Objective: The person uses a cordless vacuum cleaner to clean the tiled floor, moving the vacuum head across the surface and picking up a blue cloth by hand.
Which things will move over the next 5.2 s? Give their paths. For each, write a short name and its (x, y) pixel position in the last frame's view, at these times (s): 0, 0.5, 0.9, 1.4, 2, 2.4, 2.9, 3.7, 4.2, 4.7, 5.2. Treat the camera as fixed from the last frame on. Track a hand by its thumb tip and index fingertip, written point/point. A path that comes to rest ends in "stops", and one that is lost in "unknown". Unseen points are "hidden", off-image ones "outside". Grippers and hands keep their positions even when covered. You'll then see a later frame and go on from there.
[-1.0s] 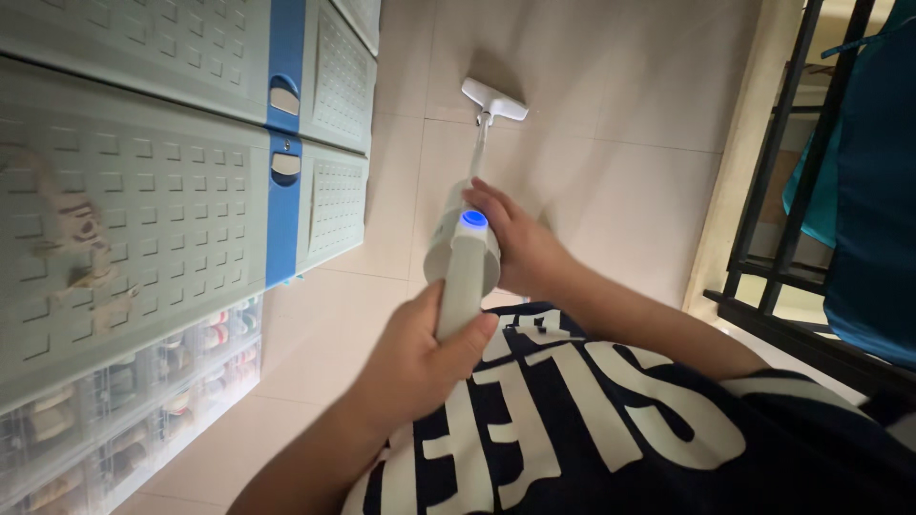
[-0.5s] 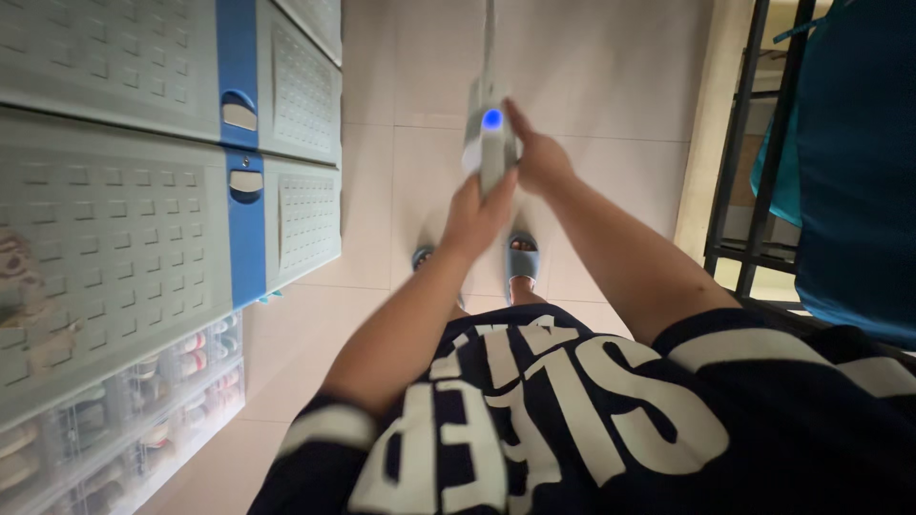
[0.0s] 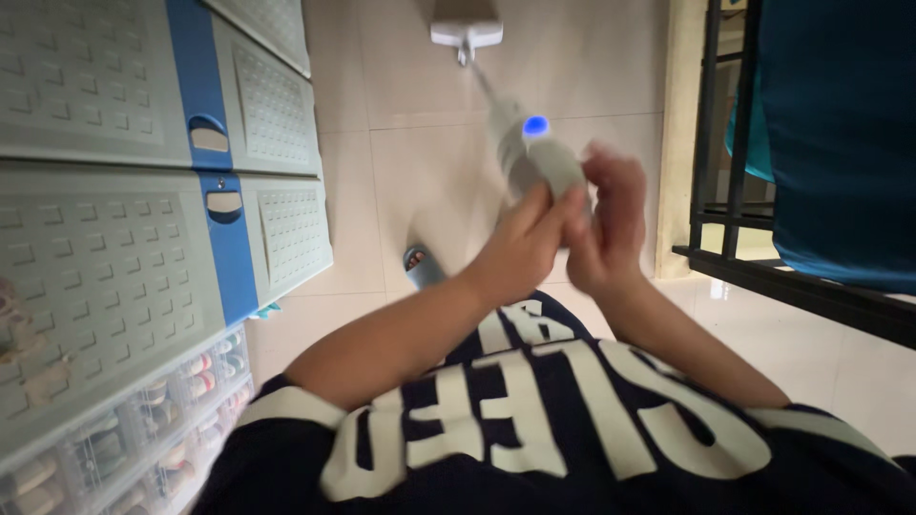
white cordless stick vacuum: (530, 140) (504, 95) (492, 159) (487, 231) (548, 153) (654, 161) (696, 128) (781, 265) (760, 144) (803, 222) (788, 241)
left hand: (567, 196)/(579, 197) (498, 122)/(527, 147) (499, 196)/(500, 232) (497, 287)/(476, 309) (530, 199)/(529, 216) (659, 174)/(658, 242) (734, 168)/(713, 188) (640, 203)/(628, 199) (646, 199)/(634, 195) (640, 212)/(626, 208) (672, 221)/(659, 214)
right hand: (579, 213)/(593, 162) (516, 139)/(512, 119) (499, 273)/(500, 185) (480, 292)/(487, 203) (504, 233)/(516, 165) (595, 258)/(675, 189) (656, 210)/(715, 174) (824, 336)/(842, 321) (755, 190)/(765, 172) (821, 276)/(826, 259) (809, 308)/(811, 292)

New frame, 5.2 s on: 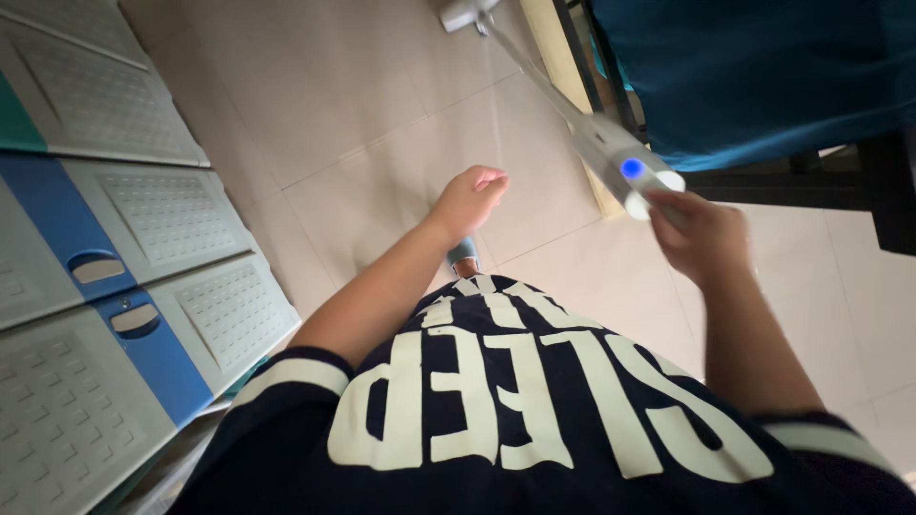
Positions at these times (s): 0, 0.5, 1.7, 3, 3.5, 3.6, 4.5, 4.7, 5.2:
white cordless stick vacuum: (615, 157) (520, 114) (466, 219) outside (519, 419) (509, 425) (506, 448) (474, 426) (577, 500)
left hand: (505, 180)/(503, 175) (438, 203)/(441, 203) (371, 281)/(380, 276) (536, 431)/(532, 417) (482, 458)/(483, 448) (471, 455)/(472, 447) (482, 470)/(482, 455) (469, 470)/(471, 459) (479, 457)/(479, 444)
right hand: (656, 215)/(656, 198) (530, 144)/(531, 131) (499, 255)/(502, 241) outside (546, 444)/(538, 427) (535, 448)/(527, 431) (531, 475)/(525, 457) (504, 454)/(495, 438) outside

